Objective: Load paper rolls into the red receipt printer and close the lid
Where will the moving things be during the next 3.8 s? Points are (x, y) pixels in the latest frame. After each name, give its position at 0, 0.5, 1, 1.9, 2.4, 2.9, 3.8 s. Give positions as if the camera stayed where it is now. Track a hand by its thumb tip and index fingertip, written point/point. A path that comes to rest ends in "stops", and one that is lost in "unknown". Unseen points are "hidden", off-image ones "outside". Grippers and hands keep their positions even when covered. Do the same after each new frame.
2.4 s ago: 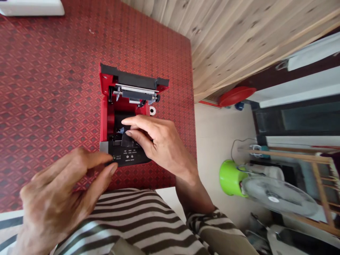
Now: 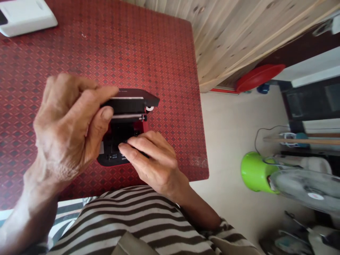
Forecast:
red and black receipt printer with hinged lid: (125, 122) (122, 122) (123, 127) (124, 123) (119, 114) stops
black paper roll with white end: (122, 133) hidden hidden (125, 125) (119, 124) (115, 122) (117, 122)
left hand: (106, 116)/(114, 90) (116, 157)/(126, 131) (81, 148)/(76, 122) (105, 145)/(100, 117) (96, 146)/(95, 123) (90, 158)/(97, 128) (107, 159)/(97, 128)
right hand: (129, 152)/(119, 151) (130, 153)/(124, 144) (144, 149)/(141, 136) (166, 136)/(162, 133) (123, 125)/(113, 124) (121, 116)/(113, 115) (122, 119)/(117, 118)

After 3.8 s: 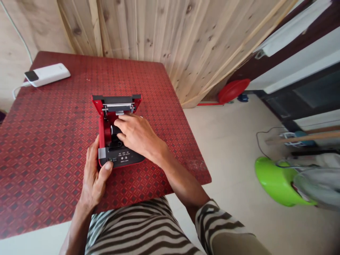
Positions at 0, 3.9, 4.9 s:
black paper roll with white end: (116, 132) hidden (142, 109)
black paper roll with white end: hidden (130, 132) (119, 128)
left hand: (109, 160)/(100, 136) (126, 161)/(123, 159) (116, 149)/(115, 149)
right hand: (120, 128)/(116, 128) (132, 135)/(125, 126) (124, 138)/(118, 132)

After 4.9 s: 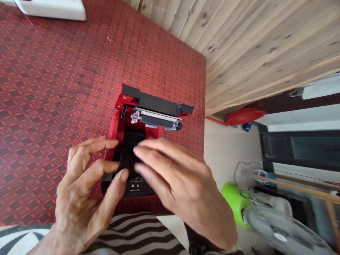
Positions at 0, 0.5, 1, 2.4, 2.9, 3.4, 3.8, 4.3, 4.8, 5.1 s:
black paper roll with white end: (133, 138) (135, 143) (135, 147) hidden hidden (141, 149) (137, 149) (132, 145) (188, 157) (172, 146)
right hand: (139, 161)/(132, 147) (150, 164)/(146, 153) (146, 183)/(138, 180) (159, 197)/(166, 193) (174, 190)/(187, 190) (185, 184)/(193, 186) (143, 150)/(135, 148) (136, 143)/(129, 142) (180, 160)/(189, 154) (164, 150)/(171, 144)

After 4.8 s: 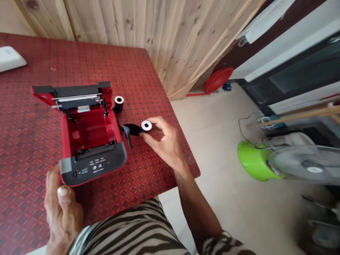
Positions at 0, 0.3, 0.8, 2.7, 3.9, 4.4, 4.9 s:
black paper roll with white end: (118, 103) (118, 103) (118, 103) (144, 95) (88, 138) (84, 135) (85, 133)
black paper roll with white end: (145, 127) (137, 128) (130, 129) stops
right hand: (141, 133)/(144, 125) (132, 133)/(134, 126) (129, 134)/(128, 126) (144, 107)/(147, 95) (93, 152)/(89, 135) (93, 137)/(90, 129) (96, 132)/(93, 136)

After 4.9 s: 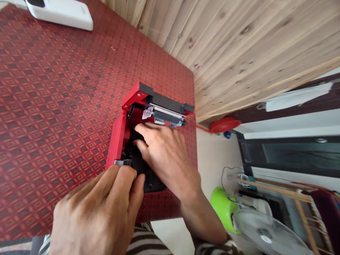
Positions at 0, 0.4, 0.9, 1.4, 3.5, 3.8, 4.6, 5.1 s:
red and black receipt printer with hinged lid: (146, 127) (146, 127) (146, 127) (147, 146) (150, 133) (149, 137) stops
black paper roll with white end: (138, 136) (139, 140) (142, 142) (145, 151) (146, 142) (146, 142) (177, 148) (189, 120)
left hand: (135, 179)/(128, 199) (135, 179)/(128, 197) (140, 149)/(130, 140) (154, 131)/(151, 120) (129, 163)/(131, 122) (121, 139)/(122, 112) (126, 133)/(127, 116) (128, 130)/(127, 120)
right hand: (142, 137)/(136, 139) (142, 171)/(139, 150) (151, 197)/(147, 184) (158, 194)/(147, 185) (182, 187)/(186, 181) (173, 153)/(163, 152) (178, 150)/(178, 141) (188, 120)/(188, 118)

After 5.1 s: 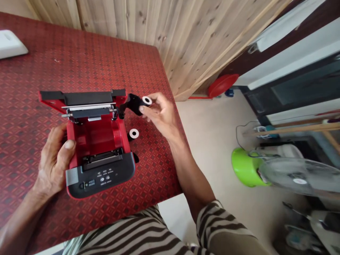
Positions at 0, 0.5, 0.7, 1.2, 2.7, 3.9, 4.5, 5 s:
black paper roll with white end: (144, 104) (133, 112) stops
black paper roll with white end: (133, 135) (133, 135) (133, 135) (148, 147) (95, 148) (87, 149) (94, 150) (90, 147)
left hand: (75, 139)/(81, 129) (76, 139)/(79, 134) (77, 138)/(78, 137) (73, 139)/(78, 139) (77, 147)/(82, 130) (78, 141)/(51, 102) (90, 147)/(93, 147) unknown
right hand: (138, 106)/(145, 103) (141, 125)/(142, 114) (133, 143)/(132, 133) (145, 165)/(139, 147) (98, 147)/(95, 144) (106, 172)/(101, 160) (98, 168)/(102, 167) (108, 154)/(106, 154)

